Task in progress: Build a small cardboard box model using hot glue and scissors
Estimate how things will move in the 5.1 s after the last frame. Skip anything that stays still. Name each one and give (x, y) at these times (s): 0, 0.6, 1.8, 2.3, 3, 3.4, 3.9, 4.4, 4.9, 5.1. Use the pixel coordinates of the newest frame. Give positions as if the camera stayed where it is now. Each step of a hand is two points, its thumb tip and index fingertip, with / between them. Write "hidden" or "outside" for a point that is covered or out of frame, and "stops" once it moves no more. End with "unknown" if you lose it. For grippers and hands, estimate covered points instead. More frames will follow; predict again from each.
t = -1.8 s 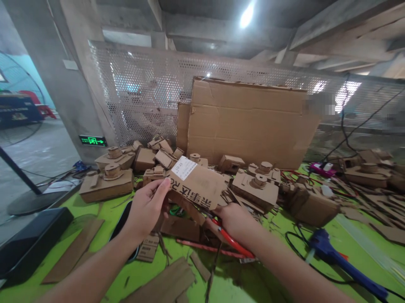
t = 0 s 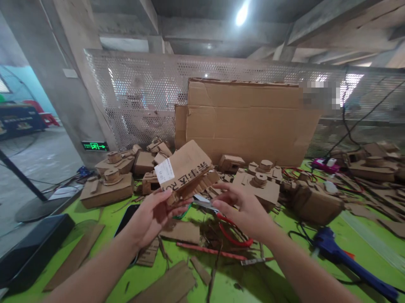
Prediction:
small cardboard box with white label and black print: (184, 173) (190, 187) (174, 183) (190, 199) (169, 183) (165, 180) (167, 181) (170, 183) (173, 189) (177, 196)
scissors with red and yellow handles: (216, 214) (217, 208) (217, 208) (217, 208) (218, 209) (218, 185) (224, 178) (221, 182) (216, 185) (213, 183)
cardboard strip offcut: (200, 185) (212, 223) (199, 230) stops
left hand: (174, 193)/(179, 186) (181, 195)/(189, 193) (159, 181)/(167, 191) (174, 189)/(183, 196) (158, 185)/(162, 182) (155, 181)/(161, 175) (157, 182)/(165, 175) (160, 182)/(165, 177) (168, 186)/(169, 179) (174, 187)/(173, 185)
right hand: (212, 203)/(211, 190) (202, 222)/(193, 217) (208, 208)/(203, 189) (211, 208)/(213, 176) (231, 227)/(220, 204) (217, 195)/(223, 180) (223, 190)/(227, 179) (217, 193)/(221, 188) (214, 199)/(217, 188) (216, 200)/(221, 188)

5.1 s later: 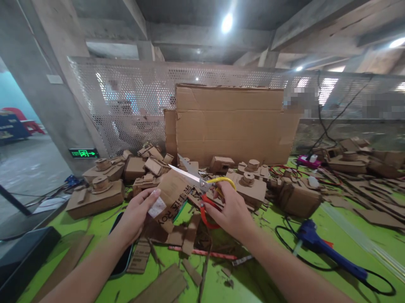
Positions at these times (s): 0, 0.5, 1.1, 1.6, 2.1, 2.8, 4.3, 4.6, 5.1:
small cardboard box with white label and black print: (168, 200) (177, 195) stops
scissors with red and yellow handles: (202, 185) (183, 203) (166, 204) (182, 219) (178, 219) (172, 214) (164, 205) (164, 207) (168, 209)
left hand: (164, 192)/(164, 190) (183, 224)/(181, 213) (168, 204)/(169, 202) (184, 220)/(186, 227) (183, 212)/(179, 224) (176, 203)/(171, 220) (168, 197)/(166, 214) (165, 197)/(168, 208) (173, 202)/(173, 226)
right hand: (206, 202)/(211, 190) (190, 224)/(193, 199) (206, 242)/(188, 230) (192, 225)/(193, 230) (188, 224)/(202, 239) (189, 227)/(193, 237) (187, 239)/(183, 208) (181, 229)/(189, 229) (185, 223)/(192, 225)

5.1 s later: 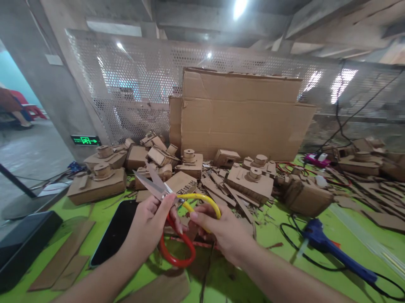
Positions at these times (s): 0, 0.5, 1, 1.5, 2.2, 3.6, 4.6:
scissors with red and yellow handles: (171, 199) (177, 202) (181, 212) (177, 209) (171, 199) (175, 206) (171, 201)
left hand: (177, 193)/(176, 217) (183, 197)/(179, 216) (188, 204)/(182, 198) (183, 195)/(179, 196) (173, 191)/(168, 200) (180, 196)/(175, 202) (176, 194)/(167, 204)
right hand: (189, 215)/(195, 218) (194, 203)/(192, 195) (192, 218)/(188, 216) (193, 223)/(189, 215) (183, 225)/(189, 223) (190, 208)/(190, 222) (184, 222)/(190, 220)

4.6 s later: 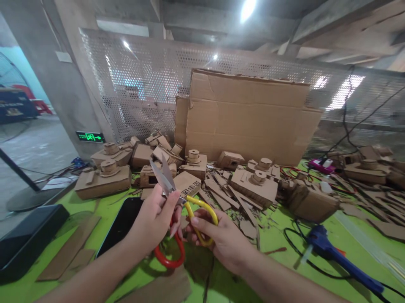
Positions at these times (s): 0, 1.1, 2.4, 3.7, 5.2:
scissors with red and yellow handles: (177, 199) (183, 210) (178, 203) (184, 210) (177, 206)
left hand: (182, 193)/(173, 201) (191, 201)/(188, 202) (184, 194)/(178, 201) (191, 200)/(186, 206) (187, 198)/(177, 215)
right hand: (191, 220)/(195, 219) (198, 224)/(194, 215) (189, 227)/(194, 221) (195, 227)/(197, 216) (198, 214)/(209, 232)

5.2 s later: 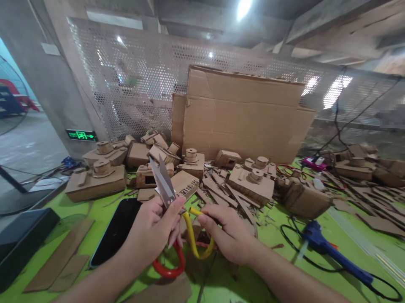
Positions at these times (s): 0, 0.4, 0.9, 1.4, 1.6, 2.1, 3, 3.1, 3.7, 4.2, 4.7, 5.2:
scissors with red and yellow handles: (177, 207) (185, 218) (185, 217) (184, 219) (183, 219) (179, 208) (182, 209) (181, 208) (178, 207) (182, 212) (183, 212) (175, 203)
left hand: (187, 199)/(177, 217) (200, 213)/(190, 227) (202, 218)/(191, 225) (201, 218)/(193, 227) (200, 216)/(193, 225) (186, 197)/(182, 219) (187, 198)/(181, 214) (186, 198)/(182, 212) (180, 192)/(181, 207) (189, 200)/(186, 214) (185, 196)/(189, 212) (174, 190)/(179, 201)
right hand: (198, 216)/(209, 233) (195, 224)/(197, 236) (195, 222)/(197, 230) (193, 221)/(199, 232) (195, 230)/(199, 228) (188, 230)/(189, 228) (192, 222)/(191, 222) (192, 221)/(192, 221) (196, 213)/(198, 227) (196, 226)/(194, 220) (202, 231)/(198, 224) (187, 236)/(189, 225)

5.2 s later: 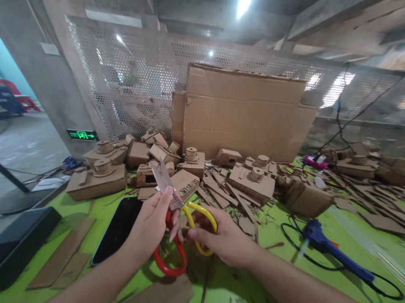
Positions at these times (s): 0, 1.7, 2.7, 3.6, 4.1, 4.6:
small cardboard box with white label and black print: (184, 184) (184, 184) (180, 189) (175, 170) (172, 165) (173, 166)
scissors with red and yellow handles: (175, 202) (187, 208) (224, 188) (217, 192) (215, 190) (217, 189)
left hand: (174, 189)/(179, 200) (175, 190)/(184, 200) (183, 208)/(171, 179) (185, 209)/(157, 167) (179, 200)/(157, 163) unknown
right hand: (187, 235)/(189, 224) (199, 253)/(190, 249) (212, 192)/(218, 208) (207, 199)/(213, 203) (207, 197)/(214, 205) (208, 194)/(220, 204)

